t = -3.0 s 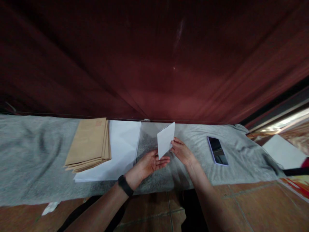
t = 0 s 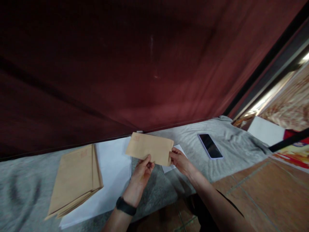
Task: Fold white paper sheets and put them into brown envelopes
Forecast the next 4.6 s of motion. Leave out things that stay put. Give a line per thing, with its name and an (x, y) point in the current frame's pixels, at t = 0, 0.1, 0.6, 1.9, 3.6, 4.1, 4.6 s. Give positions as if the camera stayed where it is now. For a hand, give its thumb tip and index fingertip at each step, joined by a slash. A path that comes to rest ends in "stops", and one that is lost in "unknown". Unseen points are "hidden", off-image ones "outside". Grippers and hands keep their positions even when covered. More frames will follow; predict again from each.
brown envelope: (149, 148) (150, 147) (156, 156) (160, 169) (164, 177) (163, 175) (157, 172)
left hand: (153, 156)/(148, 158) (154, 156)/(150, 157) (160, 170)/(158, 150) (157, 180)/(164, 158) (160, 186)/(167, 162) (153, 182)/(161, 159) (158, 180)/(168, 161)
right hand: (166, 154)/(165, 152) (166, 153)/(165, 151) (171, 153)/(169, 150) (176, 177)/(173, 172) (154, 172)/(149, 161) unknown

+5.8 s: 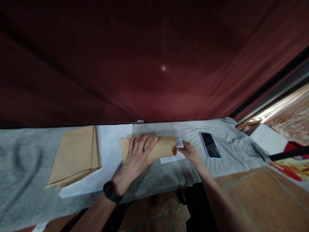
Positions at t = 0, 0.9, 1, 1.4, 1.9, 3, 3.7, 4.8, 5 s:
folded white paper sheet: (177, 151) (180, 136) (180, 138) (176, 141) (174, 144) (171, 142) hidden hidden hidden
brown envelope: (149, 148) (139, 146) (139, 146) (138, 146) (142, 147) (149, 148) (150, 149) (156, 140) (158, 136)
left hand: (153, 157)/(157, 139) (148, 153)/(146, 132) (147, 152)/(147, 132) (147, 152)/(146, 132) (150, 154)/(151, 135) (155, 157)/(156, 137) (154, 157)/(158, 139) (158, 152)/(152, 134) (148, 143)/(141, 138)
right hand: (179, 148)/(180, 148) (192, 139)/(191, 140) (191, 139)/(191, 142) (186, 142)/(190, 148) (182, 144)/(180, 146) (172, 147)/(172, 145) (169, 148)/(169, 148) (173, 144)/(172, 146) (176, 142)/(174, 143)

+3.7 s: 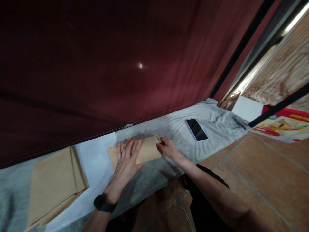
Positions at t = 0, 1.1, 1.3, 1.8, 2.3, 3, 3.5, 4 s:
brown envelope: (136, 153) (139, 143) (140, 138) (136, 142) (142, 145) (143, 144) stops
left hand: (143, 159)/(140, 141) (143, 154)/(131, 138) (131, 149)/(124, 145) (141, 151)/(138, 148) (140, 153)/(137, 145) (144, 150)/(144, 142) (148, 132)/(148, 125) (151, 151)/(152, 141)
right hand: (156, 146)/(155, 146) (158, 141)/(158, 143) (159, 139)/(159, 140) (155, 147)/(154, 146) (157, 149)/(157, 147) (150, 162)/(146, 152) (149, 162)/(146, 151) (155, 156)/(150, 157)

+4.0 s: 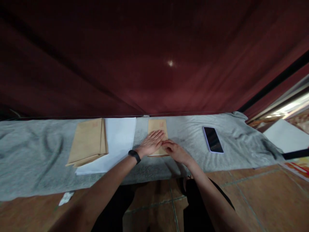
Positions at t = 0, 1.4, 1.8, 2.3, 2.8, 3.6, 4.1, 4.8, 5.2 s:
left hand: (162, 143)/(165, 135) (157, 152)/(161, 146) (163, 155)/(163, 141) (154, 155)/(158, 147) (150, 153)/(155, 144) (146, 154)/(153, 144) (144, 153)/(153, 145) (159, 171)/(161, 158) (160, 172)/(161, 157)
right hand: (165, 149)/(160, 148) (161, 159)/(158, 146) (161, 162)/(158, 149) (166, 153)/(164, 154) (156, 160)/(153, 151) (161, 166)/(163, 151) (159, 165)/(164, 151) (163, 162)/(164, 150) (151, 146)/(146, 140)

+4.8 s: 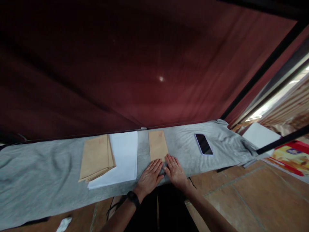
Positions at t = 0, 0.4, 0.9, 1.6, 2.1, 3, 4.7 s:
brown envelope: (158, 146) (158, 146) (158, 147) (158, 145) (158, 147) (158, 147) (166, 150)
left hand: (163, 177)/(164, 165) (164, 177)/(164, 164) (164, 176)/(164, 163) (164, 176)/(162, 164) (160, 176)/(161, 162) (161, 175)/(157, 164) (169, 165)/(166, 166)
right hand: (165, 169)/(165, 157) (154, 155)/(149, 150) (155, 140)/(152, 135) (159, 164)/(154, 157) (162, 176)/(161, 164) (163, 171)/(162, 162) (176, 161)/(176, 164)

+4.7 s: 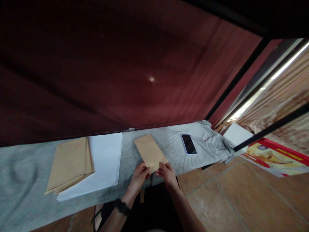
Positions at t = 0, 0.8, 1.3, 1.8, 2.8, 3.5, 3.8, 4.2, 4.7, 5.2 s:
brown envelope: (151, 152) (173, 143) (173, 144) (172, 145) (173, 142) stops
left hand: (153, 168)/(151, 169) (148, 172)/(145, 173) (142, 176)/(143, 176) (140, 177)/(143, 177) (175, 145)/(175, 139) (176, 142)/(179, 137) (178, 150)/(182, 145) (178, 163)/(181, 155) (169, 161)/(172, 157) (170, 161)/(174, 160)
right hand: (160, 163)/(161, 166) (179, 154)/(181, 158) (179, 155)/(183, 158) (180, 157)/(181, 160) (178, 165)/(177, 157) (179, 165)/(177, 157) (179, 165)/(178, 157) (181, 163)/(180, 155) (184, 165)/(182, 158) (186, 162)/(184, 156)

